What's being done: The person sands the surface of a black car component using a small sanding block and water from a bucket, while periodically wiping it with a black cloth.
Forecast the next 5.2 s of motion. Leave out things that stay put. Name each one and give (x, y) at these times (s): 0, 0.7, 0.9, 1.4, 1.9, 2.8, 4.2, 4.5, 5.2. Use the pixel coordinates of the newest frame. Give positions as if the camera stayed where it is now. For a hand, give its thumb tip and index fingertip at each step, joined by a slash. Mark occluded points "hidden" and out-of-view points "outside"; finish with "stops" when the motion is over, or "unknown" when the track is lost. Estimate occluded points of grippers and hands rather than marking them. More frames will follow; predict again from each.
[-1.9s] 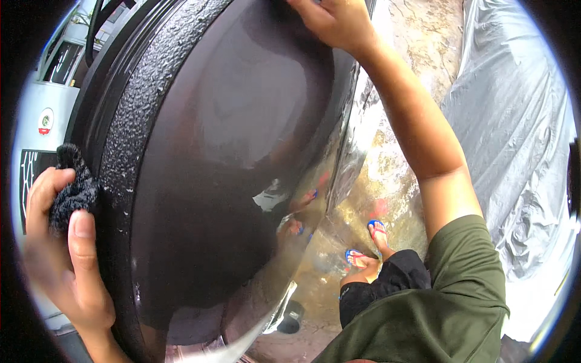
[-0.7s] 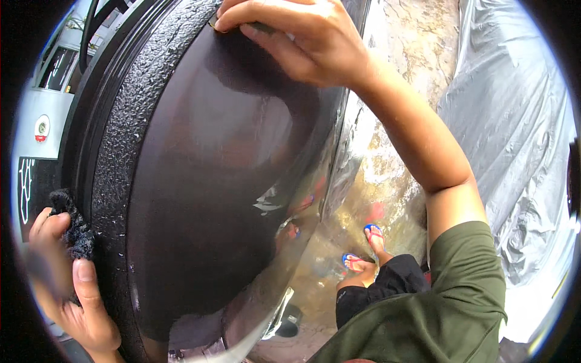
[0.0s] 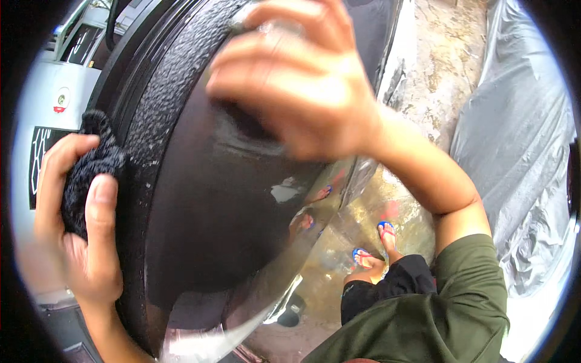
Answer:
black fluffy cloth: (93, 168) (93, 155) (94, 156) (124, 156) (193, 17) (166, 35) (128, 304) (286, 351) (380, 342)
gray-green sandpaper block: (254, 50) (228, 117) (246, 62) (286, 74) (288, 6) outside (337, 190) (295, 265) (375, 217)
left hand: (91, 185)/(82, 147) (100, 164)/(92, 133) (98, 170)/(87, 136) (164, 172)/(105, 113) (226, 26)/outside (192, 47)/(165, 15) (139, 304)/(102, 298) (132, 315)/(104, 316) (368, 346)/(375, 340)
right hand: (270, 55)/(251, 56) (233, 123)/(211, 121) (249, 66)/(227, 68) (301, 107)/(274, 87) (290, 44)/(263, 33) (297, 11)/outside (326, 207)/(335, 175) (292, 279)/(294, 252) (372, 223)/(368, 207)

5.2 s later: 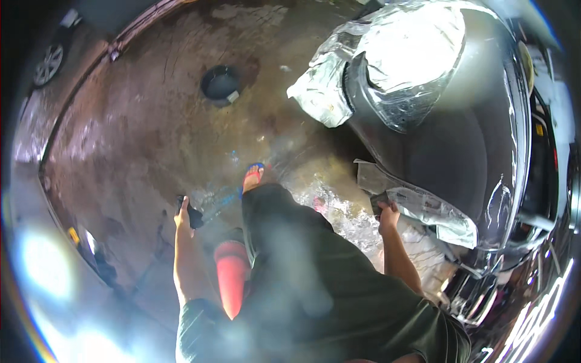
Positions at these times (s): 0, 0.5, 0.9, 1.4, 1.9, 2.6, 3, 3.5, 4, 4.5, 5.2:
black fluffy cloth: (192, 213) (252, 278) (209, 216) (498, 67) (512, 131) (516, 163) (525, 175) (524, 175) (520, 182) (518, 184) (518, 190)
gray-green sandpaper block: (379, 203) (364, 213) (352, 196) (436, 189) (482, 215) (474, 177) (481, 214) (483, 222) (486, 213) (480, 200) (489, 205)
left hand: (188, 198)/(190, 205) (241, 264)/(245, 271) (199, 204)/(206, 204) (491, 76)/(512, 71) (505, 132)/(515, 140) (507, 159)/(520, 169) (519, 176)/(524, 176) (519, 176)/(526, 176) (515, 180)/(524, 184) (511, 181)/(522, 187) (515, 190)/(521, 192)
right hand: (379, 202)/(385, 198) (362, 214)/(363, 208) (353, 200)/(353, 190) (438, 188)/(440, 188) (492, 208)/(489, 219) (473, 154)/(481, 173) (489, 200)/(481, 215) (493, 214)/(484, 224) (487, 194)/(490, 210) (494, 214)/(493, 227) (487, 192)/(492, 200)

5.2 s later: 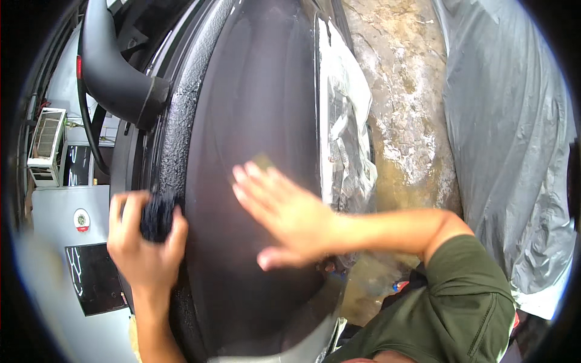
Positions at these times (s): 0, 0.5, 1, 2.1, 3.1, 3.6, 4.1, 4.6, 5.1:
black fluffy cloth: (159, 217) (166, 249) (158, 268) (168, 318) (155, 309) (146, 311) (128, 329) (148, 335) (145, 332)
gray-green sandpaper block: (257, 175) (239, 103) (231, 153) (219, 254) (294, 263) (313, 185) (305, 219) (322, 244) (294, 173)
left hand: (167, 213)/(146, 203) (174, 256)/(153, 238) (173, 274)/(145, 252) (179, 316)/(153, 307) (170, 307)/(141, 293) (155, 309)/(130, 294) (138, 320)/(111, 299) (169, 334)/(129, 316) (168, 329)/(126, 311)
right hand: (259, 266)/(244, 188) (216, 157)/(228, 90) (232, 195)/(221, 112) (210, 305)/(203, 247) (265, 303)/(285, 252) (295, 227)/(320, 175) (293, 267)/(296, 223) (307, 288)/(318, 241) (277, 229)/(296, 162)

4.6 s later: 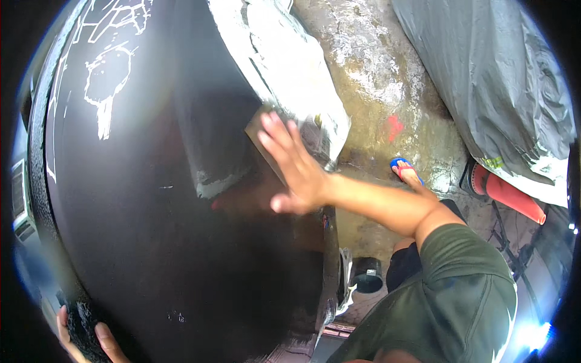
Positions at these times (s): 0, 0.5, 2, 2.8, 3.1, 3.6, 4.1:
black fluffy cloth: (84, 329) (84, 327) (88, 299) outside outside outside outside
gray-green sandpaper block: (270, 138) (193, 47) (224, 330) (188, 218) (317, 174) (240, 240) (296, 312)
left hand: (96, 320)/(68, 310) (101, 316)/(66, 305) (99, 300)/(83, 301) outside outside outside outside
right hand: (273, 211)/(263, 136) (190, 125)/(198, 42) (249, 351)/(200, 314) (204, 240)/(180, 163) (301, 207)/(305, 160) (236, 290)/(224, 231) (270, 319)/(251, 271)

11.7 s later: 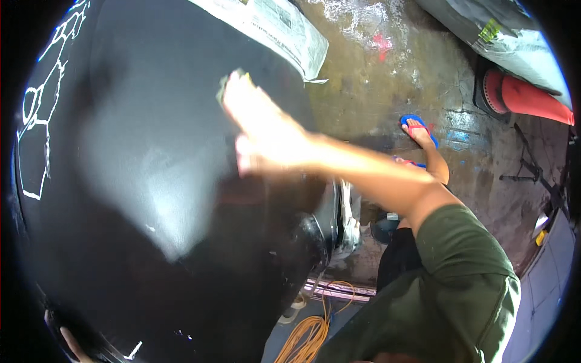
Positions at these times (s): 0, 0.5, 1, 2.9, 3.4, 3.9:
gray-green sandpaper block: (238, 93) (215, 55) (170, 252) (196, 100) (165, 4) outside
right hand: (231, 155)/(227, 96) (194, 135)/(197, 85) (177, 206)/(151, 122) (243, 175)/(177, 120) (217, 82)/(205, 32) (169, 34)/outside

